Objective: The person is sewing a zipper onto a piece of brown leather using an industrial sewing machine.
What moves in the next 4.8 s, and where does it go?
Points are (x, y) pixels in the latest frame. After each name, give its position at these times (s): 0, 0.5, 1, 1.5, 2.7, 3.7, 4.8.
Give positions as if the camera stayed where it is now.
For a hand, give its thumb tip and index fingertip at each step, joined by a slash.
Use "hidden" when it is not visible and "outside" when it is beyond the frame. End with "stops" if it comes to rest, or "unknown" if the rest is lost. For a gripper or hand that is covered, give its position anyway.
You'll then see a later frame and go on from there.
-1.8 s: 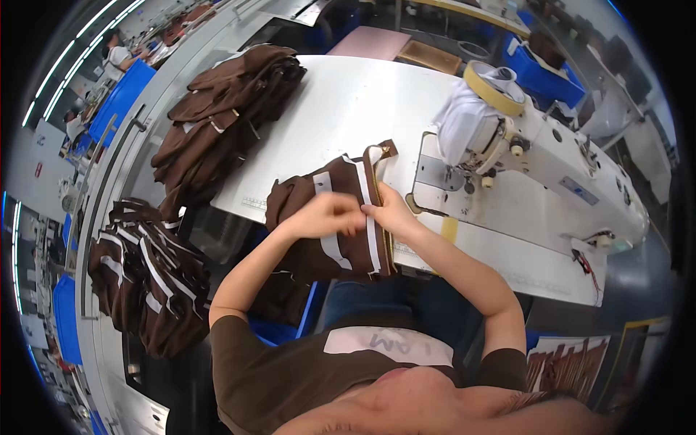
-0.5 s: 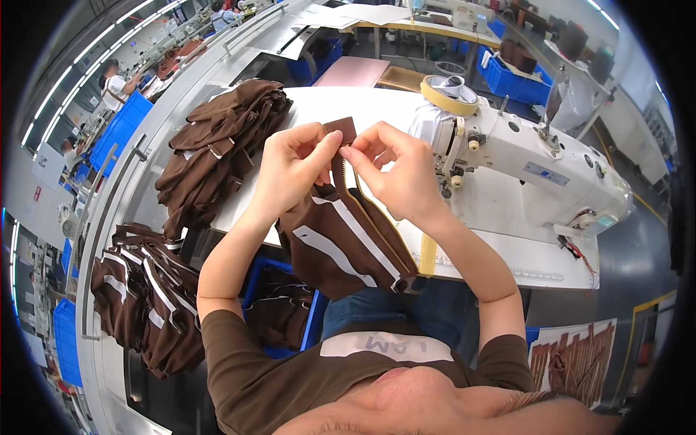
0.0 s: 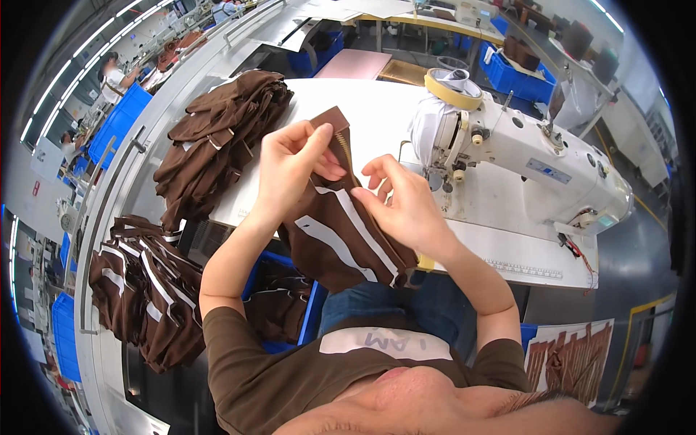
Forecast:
brown zippered pouch with white stripes: (346, 231) (339, 249) (336, 245) (353, 258) (287, 291) (270, 294) (270, 294)
brown zippered pouch with white stripes: (226, 100) (226, 100) (226, 100) (226, 100) (226, 100) (218, 109) (349, 213)
left hand: (328, 128)/(325, 153) (338, 221)/(344, 198) (348, 195)/(347, 191) (357, 195)/(360, 192) (276, 251)/(275, 248) (219, 94)/(226, 85) (316, 166)/(317, 155)
right hand: (355, 198)/(365, 188) (356, 175)/(350, 179) (365, 202)/(367, 195) (386, 198)/(383, 197) (301, 236)/(297, 237) (374, 220)/(368, 216) (358, 182)/(357, 180)

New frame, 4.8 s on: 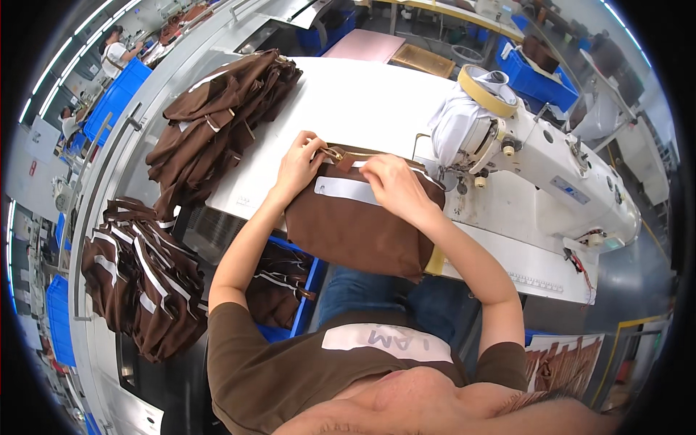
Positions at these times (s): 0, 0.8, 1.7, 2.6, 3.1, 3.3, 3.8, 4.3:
brown zippered pouch with white stripes: (361, 215) (381, 256) (364, 273) (367, 270) (373, 276) (367, 278) (263, 297) (275, 296)
left hand: (322, 154)/(324, 142) (316, 146)/(309, 138) (348, 162)/(345, 146) (356, 207)/(355, 206) (357, 211)/(358, 209) (350, 213)/(351, 211) (218, 289)/(221, 285) (285, 263)/(289, 257)
right hand: (368, 176)/(368, 174) (320, 138)/(322, 132) (346, 185)/(364, 176) (375, 212)/(372, 205) (382, 212)/(377, 210) (378, 214)/(372, 212) (389, 197)/(378, 191) (405, 199)/(400, 200)

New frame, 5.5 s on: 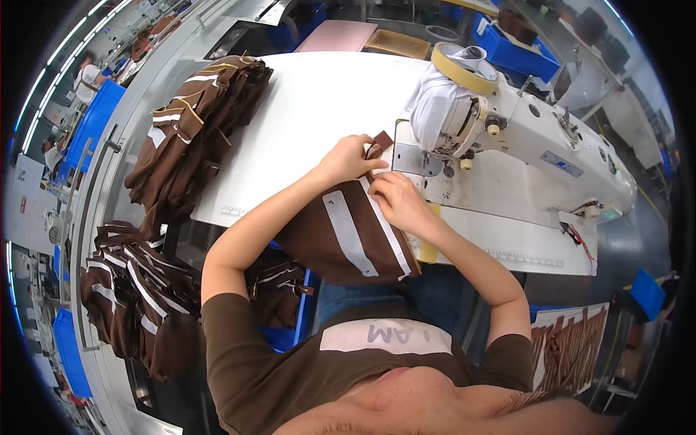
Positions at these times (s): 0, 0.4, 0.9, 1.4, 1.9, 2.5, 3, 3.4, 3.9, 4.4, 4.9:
brown zippered pouch with white stripes: (346, 228) (352, 225) (353, 238) (347, 259) (349, 291) (285, 303) (352, 323) (366, 324) (354, 288) (331, 206) (335, 190)
left hand: (378, 155)/(367, 145) (362, 138)/(362, 140) (352, 118)/(345, 132) (332, 120)/(331, 134) (359, 196)/(355, 189) (284, 92)/(270, 89) (322, 128)/(324, 127) (341, 140)/(348, 135) (365, 177)/(379, 155) (382, 243)/(383, 237) (377, 220)/(387, 198)
right hand: (377, 196)/(375, 190) (374, 147)/(372, 137) (367, 131)/(371, 126) (366, 191)/(377, 184) (378, 185)/(371, 196) (329, 50)/(313, 71) (364, 122)/(361, 114) (378, 144)/(373, 132) (389, 181)/(391, 172) (413, 205)/(416, 201) (398, 230)/(397, 223)

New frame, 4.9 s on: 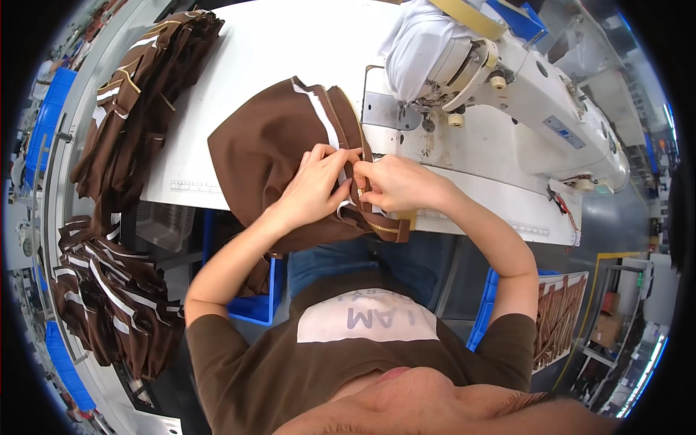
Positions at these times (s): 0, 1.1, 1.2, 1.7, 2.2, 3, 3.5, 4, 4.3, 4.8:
brown zippered pouch with white stripes: (288, 158) (318, 105) (318, 103) (320, 105) (327, 94) (333, 120) (332, 125) (336, 108) (332, 116) (328, 131)
left hand: (346, 183)/(357, 157) (350, 142)/(365, 138) (339, 149)/(344, 150) (380, 135)/(391, 114) (379, 133)/(393, 121) (379, 202)/(386, 193) (381, 210)/(392, 195) (351, 146)/(350, 142) (382, 186)/(387, 170) (367, 168)/(368, 163)
right hand: (370, 194)/(369, 186) (383, 205)/(378, 194) (388, 179)/(377, 168) (410, 164)/(394, 149) (451, 121)/(453, 114) (402, 219)/(402, 211) (402, 219)/(401, 214) (401, 218)/(405, 212) (397, 213)/(398, 204) (396, 232)/(396, 224)

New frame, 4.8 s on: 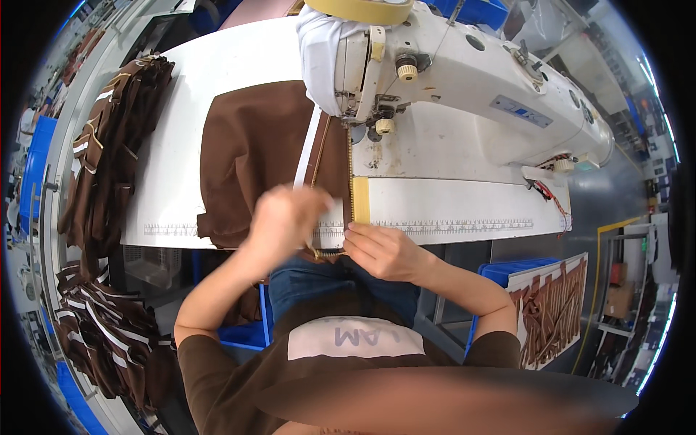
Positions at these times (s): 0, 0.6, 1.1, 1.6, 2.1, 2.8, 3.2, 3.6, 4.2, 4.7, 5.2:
brown zippered pouch with white stripes: (270, 158) (275, 166) (273, 164) (273, 159) (273, 138) (269, 105) (269, 97) (264, 97) (272, 103) stops
left hand: (312, 189)/(314, 184) (329, 244)/(341, 228) (324, 247)/(338, 231) (322, 241)/(337, 224) (323, 217)/(335, 201) (327, 169)/(339, 156) (331, 152)/(337, 142) (330, 150)/(335, 142) (332, 164)/(336, 155) (331, 141)/(335, 137) (333, 152)/(340, 146)
right hand: (357, 249)/(355, 241) (359, 252)/(356, 240) (355, 259)/(356, 249) (362, 252)/(360, 247) (363, 230)/(359, 223) (364, 189)/(354, 179) (363, 179)/(354, 170) (364, 170)/(355, 162) (359, 185)/(358, 181) stops

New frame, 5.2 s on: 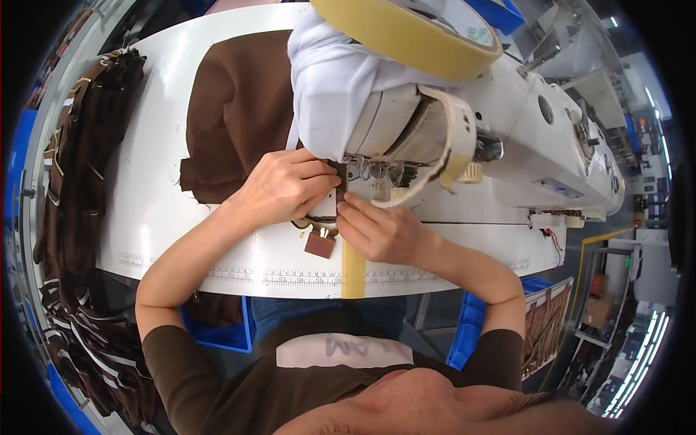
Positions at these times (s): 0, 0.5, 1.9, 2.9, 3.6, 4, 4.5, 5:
brown zippered pouch with white stripes: (248, 114) (248, 109) (240, 101) (174, 233) (217, 359) (256, 368) (254, 331) (254, 325)
left hand: (324, 186)/(333, 181) (321, 178)/(329, 169) (305, 166)/(321, 159) (152, 290)/(143, 289) (249, 287)/(222, 284) (260, 279)/(223, 268) (208, 165)/(196, 156) (258, 243)/(265, 239)
right hand: (352, 228)/(351, 222) (356, 214)/(351, 204) (382, 176)/(373, 172) (250, 199)/(251, 197) (304, 285)/(305, 271) (307, 298)/(294, 270) (301, 254)/(306, 241) (298, 249)/(298, 240)

